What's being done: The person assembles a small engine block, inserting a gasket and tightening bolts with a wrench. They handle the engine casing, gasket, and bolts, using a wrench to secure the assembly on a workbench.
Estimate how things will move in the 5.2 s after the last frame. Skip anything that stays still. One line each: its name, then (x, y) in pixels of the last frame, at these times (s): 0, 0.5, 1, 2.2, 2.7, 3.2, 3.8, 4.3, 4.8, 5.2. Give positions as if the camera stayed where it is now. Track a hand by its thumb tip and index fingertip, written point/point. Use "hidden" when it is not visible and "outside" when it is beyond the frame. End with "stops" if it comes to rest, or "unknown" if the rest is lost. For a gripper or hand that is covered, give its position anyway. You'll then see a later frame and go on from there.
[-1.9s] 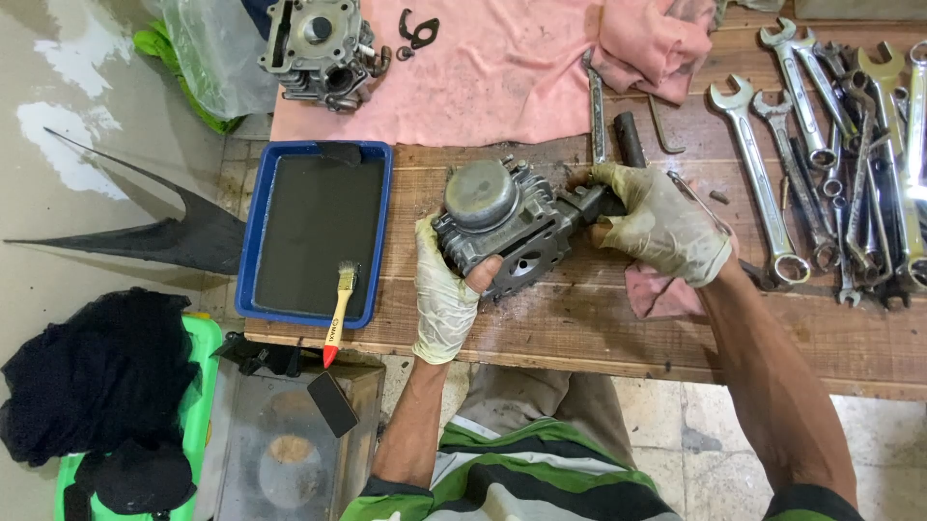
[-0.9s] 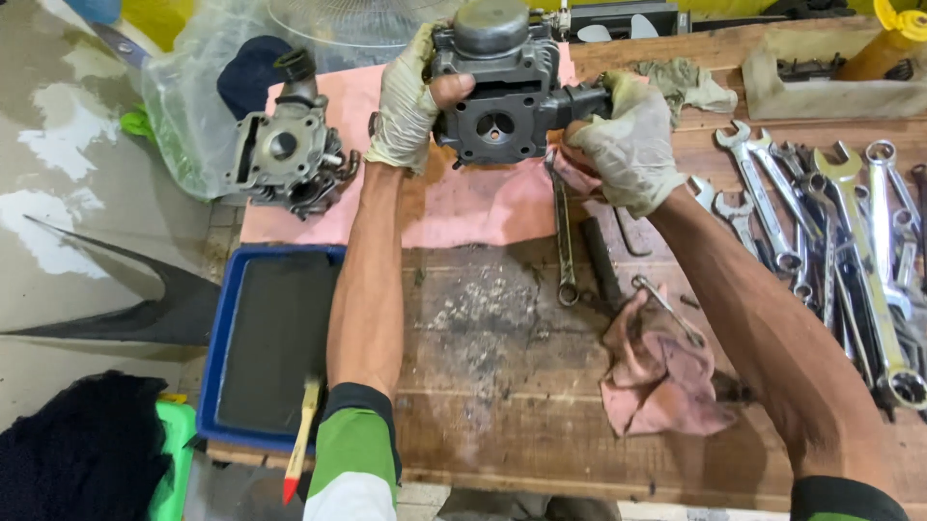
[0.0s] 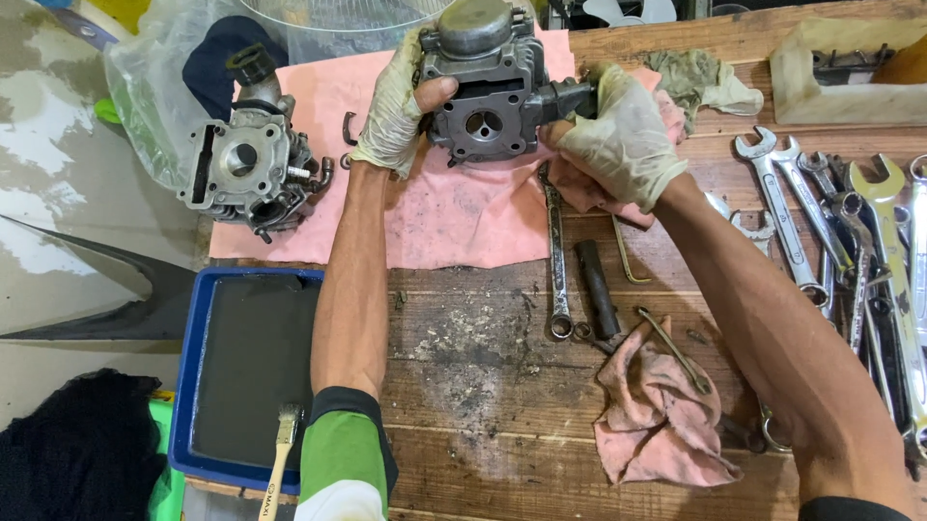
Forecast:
dark grey cylinder head: (485, 87) (499, 89) (500, 89) (511, 101) (517, 73) (517, 73) (517, 73) (517, 73) (517, 73) hidden
silver cylinder head: (249, 166) (249, 166) (249, 166) (249, 166) (249, 166) (259, 153) (246, 149) (266, 144) (210, 249) (464, 415)
bunched pink cloth: (659, 130) (656, 127) (669, 137) (682, 131) stops
left hand: (458, 80)/(450, 22) (482, 83)/(450, 15) (486, 76)/(451, 13) (488, 72)/(453, 48) (359, 114)/(350, 106) (232, 112)/(245, 113) (256, 120)/(250, 102) (266, 124)/(239, 110) (269, 109)/(246, 86) (438, 331)/(397, 266)
right hand: (537, 132)/(584, 106) (638, 175)/(672, 118) (653, 203)/(692, 116) (593, 249)/(594, 207) (566, 270)/(559, 222) (318, 193)/(350, 136) (304, 166)/(284, 120) (328, 169)/(320, 93) (384, 216)/(352, 111) (556, 448)/(574, 320)

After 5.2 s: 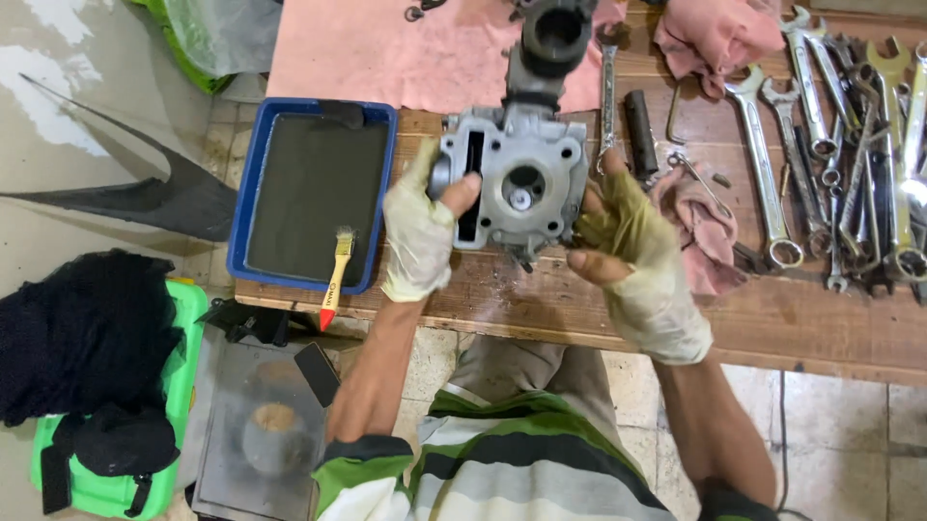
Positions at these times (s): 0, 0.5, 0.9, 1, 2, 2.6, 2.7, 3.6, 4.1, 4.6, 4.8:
silver cylinder head: (516, 185) (537, 241) (536, 242) (537, 241) (535, 228) (526, 232) stops
left hand: (473, 174)/(430, 131) (505, 236)/(478, 193) (505, 238)/(479, 196) (507, 241)/(479, 197) (536, 252)/(517, 200) (527, 258)/(511, 198) (529, 263)/(506, 197) (537, 271)/(503, 205) (541, 277)/(497, 201) stops
right hand: (575, 264)/(603, 153) (585, 306)/(626, 212) (581, 301)/(617, 219) (576, 297)/(610, 220) (554, 280)/(589, 236) (545, 279)/(568, 239) (551, 282)/(574, 243) (561, 253)/(573, 258) (562, 257)/(567, 252) (552, 253)/(559, 247) (550, 255)/(560, 248)

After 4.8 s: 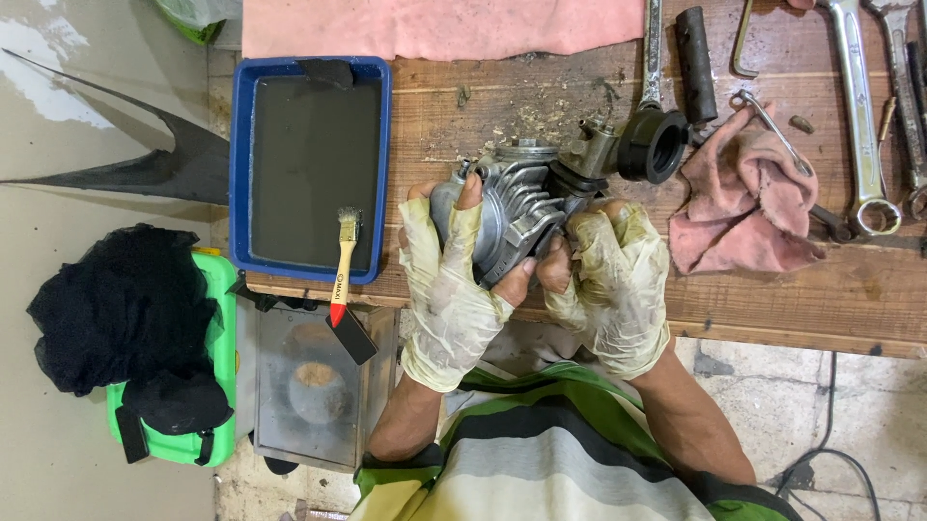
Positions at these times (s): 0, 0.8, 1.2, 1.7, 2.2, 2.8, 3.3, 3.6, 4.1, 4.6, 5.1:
silver cylinder head: (510, 214) (509, 211) (510, 210) (524, 221) (529, 219) (517, 222) (506, 210) (503, 205) (511, 217) (540, 209) (559, 201)
small metal dowel pin: hidden hidden hidden (596, 235) (618, 142) (646, 26) (554, 22) (516, 20) stops
left hand: (534, 265)/(474, 183) (535, 262)/(476, 181) (535, 262)/(476, 180) (536, 264)/(477, 182) (536, 269)/(479, 189) (531, 265)/(474, 194) (523, 257)/(473, 188) (523, 253)/(473, 187) (531, 276)/(463, 185) (507, 252)/(450, 177) (566, 259)/(512, 162)
right hand: (545, 236)/(558, 226) (564, 237)/(568, 235) (566, 238)/(573, 238) (600, 240)/(608, 235) (658, 214)/(667, 193) (635, 46)/(627, 41) (522, 21)/(506, 8) (511, 10)/(505, 4) (687, 77)/(689, 65) (679, 236)/(688, 210) (640, 252)/(638, 241)

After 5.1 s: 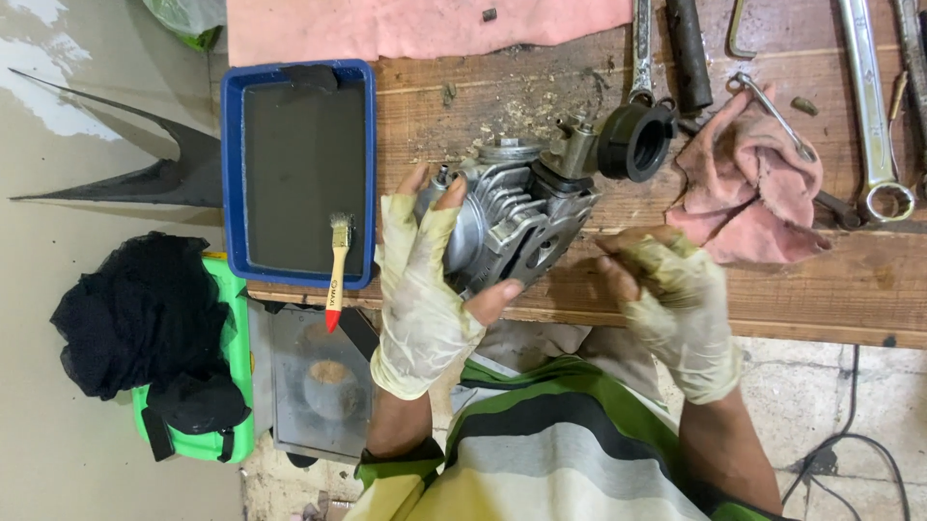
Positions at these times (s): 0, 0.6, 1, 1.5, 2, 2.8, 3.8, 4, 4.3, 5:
left hand: (516, 278)/(458, 182) (506, 221)/(469, 149) (497, 212)/(461, 142) (495, 208)/(460, 140) (495, 210)/(459, 139) (499, 212)/(463, 138) (502, 226)/(461, 151) (511, 232)/(472, 158) (524, 236)/(487, 165) (468, 254)/(417, 161)
right hand: (608, 259)/(606, 248) (556, 282)/(542, 245) (559, 281)/(539, 244) (564, 286)/(539, 242) (558, 281)/(539, 245) (564, 284)/(541, 244) (553, 283)/(540, 252) (558, 276)/(558, 243) (565, 273)/(569, 236) (556, 273)/(565, 235)

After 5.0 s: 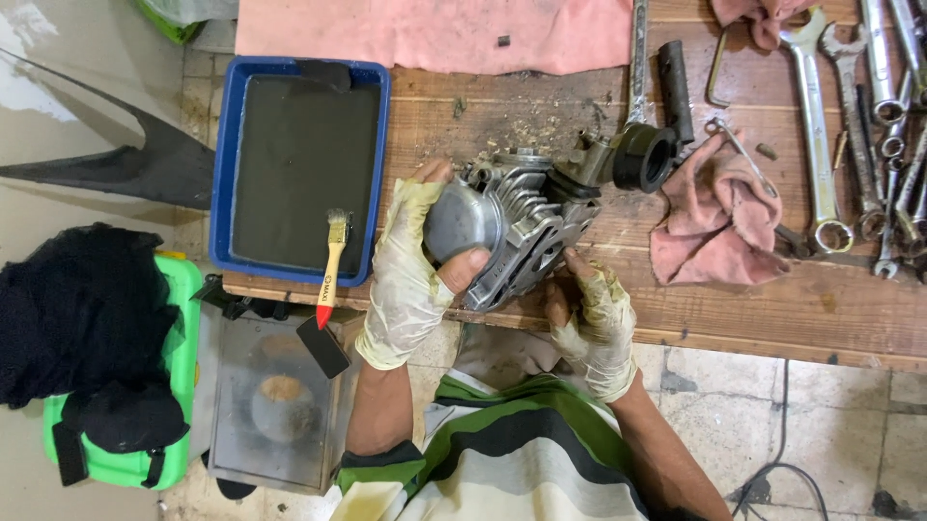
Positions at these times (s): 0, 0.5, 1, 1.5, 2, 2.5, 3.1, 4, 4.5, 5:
silver cylinder head: (510, 232) (496, 231) (480, 237) (493, 178) (509, 178) (504, 185) (510, 189) (513, 182) (513, 176) (526, 168)
small stained pink rag: (717, 217) (717, 217) (717, 217) (717, 217) (717, 217) (717, 217) (717, 217) (676, 239) (732, 189) (710, 196)
left hand: (492, 257)/(449, 167) (451, 241)/(407, 168) (420, 235)/(430, 194) (396, 159)/(412, 117) (418, 133)/(449, 117) (410, 126)/(452, 118) (403, 144)/(423, 127) (525, 245)/(495, 194) (522, 238)/(494, 189) (528, 234)/(497, 182)
right hand: (558, 286)/(570, 250) (614, 157)/(636, 77) (571, 177)/(591, 198) (572, 241)/(599, 165) (552, 278)/(601, 218) (537, 293)/(564, 242) (540, 300)/(595, 228) (695, 203)/(701, 173) (672, 232)/(670, 216) (722, 214)/(720, 193)

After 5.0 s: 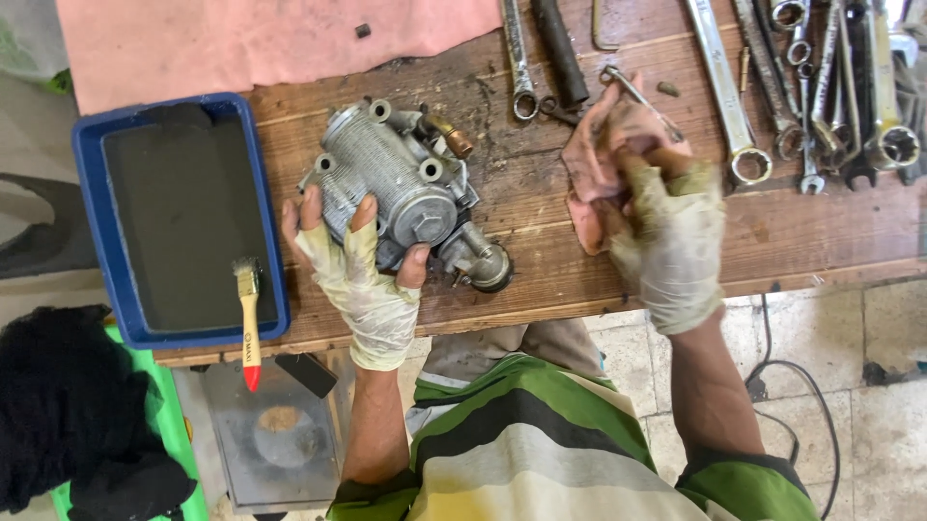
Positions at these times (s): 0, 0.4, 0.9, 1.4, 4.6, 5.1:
small stained pink rag: (608, 152) (600, 174) (555, 203) stops
small silver wrench: (643, 104) (643, 104) (634, 82) (539, 248) (509, 262) hidden
left hand: (420, 247)/(372, 202) (420, 242)/(374, 200) (423, 240)/(378, 196) (488, 295)/(406, 227) (510, 278)/(476, 231) (502, 270)/(478, 230)
right hand: (617, 173)/(611, 151) (585, 222)/(613, 180) (630, 97)/(638, 99) (573, 257)/(534, 250) (521, 263)/(518, 260) (582, 180)/(569, 202)

